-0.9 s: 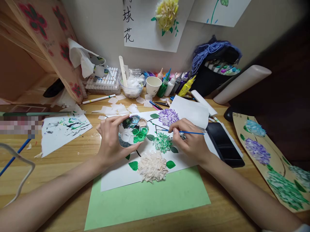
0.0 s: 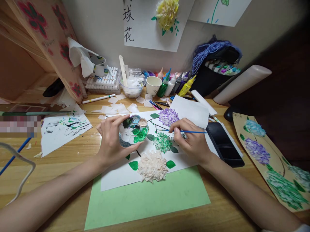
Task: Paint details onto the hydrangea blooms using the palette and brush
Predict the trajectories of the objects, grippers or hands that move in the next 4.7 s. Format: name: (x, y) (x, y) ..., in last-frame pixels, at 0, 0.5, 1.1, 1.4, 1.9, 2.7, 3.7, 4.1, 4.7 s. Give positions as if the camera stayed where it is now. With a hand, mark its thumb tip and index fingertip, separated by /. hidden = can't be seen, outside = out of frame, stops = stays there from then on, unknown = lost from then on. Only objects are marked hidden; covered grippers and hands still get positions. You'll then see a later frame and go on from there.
round paint palette: (133, 130) (133, 130) (133, 130) (133, 130) (120, 121) (80, 133) (99, 152) (100, 155) (89, 139)
thin blue paintbrush: (183, 131) (183, 127) (183, 128) (183, 128) (191, 120) (222, 126) (111, 149) (107, 151) (154, 145)
left hand: (139, 138)/(130, 116) (139, 138)/(130, 116) (140, 139)/(131, 116) (139, 139)/(130, 116) (127, 130)/(109, 106) (94, 139)/(70, 123) (110, 165)/(94, 138) (111, 167)/(96, 140) (102, 146)/(84, 127)
right hand: (176, 128)/(171, 134) (176, 125)/(171, 129) (176, 125)/(171, 130) (175, 125)/(171, 130) (187, 117)/(177, 119) (228, 123)/(212, 121) (96, 153)/(95, 161) (93, 155)/(91, 160) (146, 147)/(142, 152)

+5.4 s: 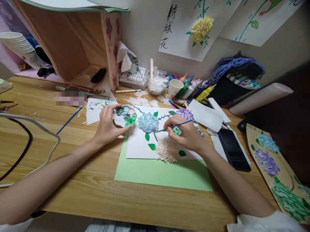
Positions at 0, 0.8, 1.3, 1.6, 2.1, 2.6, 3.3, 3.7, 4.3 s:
round paint palette: (124, 117) (125, 117) (125, 117) (125, 118) (139, 128) (141, 131) (131, 119) stops
thin blue paintbrush: (175, 126) (174, 126) (175, 126) (174, 126) (181, 129) (176, 131) (178, 127) (174, 130) (174, 132)
left hand: (132, 125)/(123, 107) (132, 125)/(123, 107) (132, 125)/(123, 107) (132, 126)/(124, 107) (145, 138)/(138, 114) (147, 142)/(140, 117) (138, 128)/(129, 109) stops
right hand: (168, 128)/(166, 131) (168, 128)/(166, 131) (168, 128)/(166, 131) (168, 128)/(166, 131) (171, 130)/(164, 128) (168, 130)/(161, 129) (173, 129)/(170, 134) (169, 132)/(167, 137) (168, 133)/(167, 138)

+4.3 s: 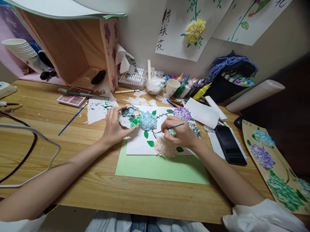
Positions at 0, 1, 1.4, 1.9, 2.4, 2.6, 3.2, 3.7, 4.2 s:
round paint palette: (130, 118) (130, 118) (135, 124) (137, 127) (137, 127) (136, 125) (134, 121) stops
thin blue paintbrush: (170, 128) (171, 127) (172, 127) (170, 129) (170, 130) (180, 123) (178, 128) stops
left hand: (137, 126)/(128, 108) (137, 126)/(128, 108) (140, 133)/(134, 112) (142, 136)/(136, 115) (142, 137)/(136, 115) (141, 135)/(135, 113) (140, 129)/(133, 110) stops
right hand: (165, 129)/(164, 134) (165, 128)/(163, 133) (166, 128)/(159, 127) (164, 130)/(157, 131) (163, 131)/(157, 134) (173, 123)/(167, 126) (174, 129)/(169, 132) stops

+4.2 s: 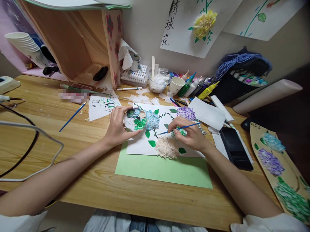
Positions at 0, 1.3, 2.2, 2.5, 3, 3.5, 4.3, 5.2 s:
round paint palette: (135, 120) (138, 123) (136, 121) (137, 121) (137, 122) (137, 122) (138, 124) (139, 127)
thin blue paintbrush: (179, 129) (174, 132) (175, 132) (177, 130) (176, 130) (177, 129) (171, 133) (168, 129)
left hand: (141, 129)/(135, 108) (142, 132)/(136, 111) (142, 130)/(136, 110) (143, 131)/(136, 110) (142, 131)/(136, 110) (143, 130)/(137, 110) (143, 133)/(137, 112) (144, 137)/(139, 114)
right hand: (175, 130)/(170, 134) (165, 132)/(157, 133) (170, 131)/(167, 138) (171, 130)/(168, 136) (170, 130)/(168, 136) (170, 129)/(168, 136) (166, 133)/(158, 132) (164, 130)/(154, 127)

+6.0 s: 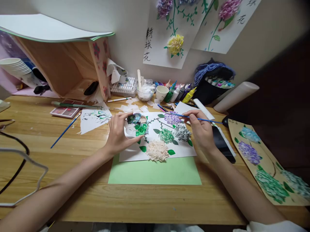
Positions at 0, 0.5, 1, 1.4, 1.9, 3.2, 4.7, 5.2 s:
round paint palette: (136, 126) (145, 123) (146, 125) (147, 125) (147, 125) (152, 128) stops
thin blue paintbrush: (194, 118) (195, 125) (187, 126) (186, 125) (186, 125) (176, 135) (189, 119) (189, 120)
left hand: (142, 134)/(133, 114) (151, 129)/(141, 112) (152, 132)/(144, 114) (153, 132)/(145, 114) (152, 132)/(145, 114) (156, 137)/(150, 118) stops
right hand: (190, 114)/(185, 115) (191, 124)/(184, 125) (185, 126)/(179, 126) (184, 126)/(178, 125) (184, 125)/(178, 126) (176, 137)/(167, 132) (184, 120)/(180, 122) (184, 120)/(180, 122)

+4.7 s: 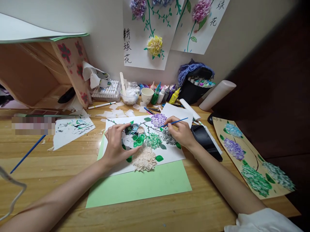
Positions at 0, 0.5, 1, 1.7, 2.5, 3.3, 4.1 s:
thin blue paintbrush: (173, 122) (173, 123) (174, 123) (177, 122) (161, 142) (175, 124) (175, 122)
right hand: (169, 124)/(165, 126) (169, 124)/(166, 126) (169, 124)/(165, 126) (173, 122)/(169, 125) (155, 143)/(147, 142) (170, 125)/(166, 128) (169, 124)/(166, 127)

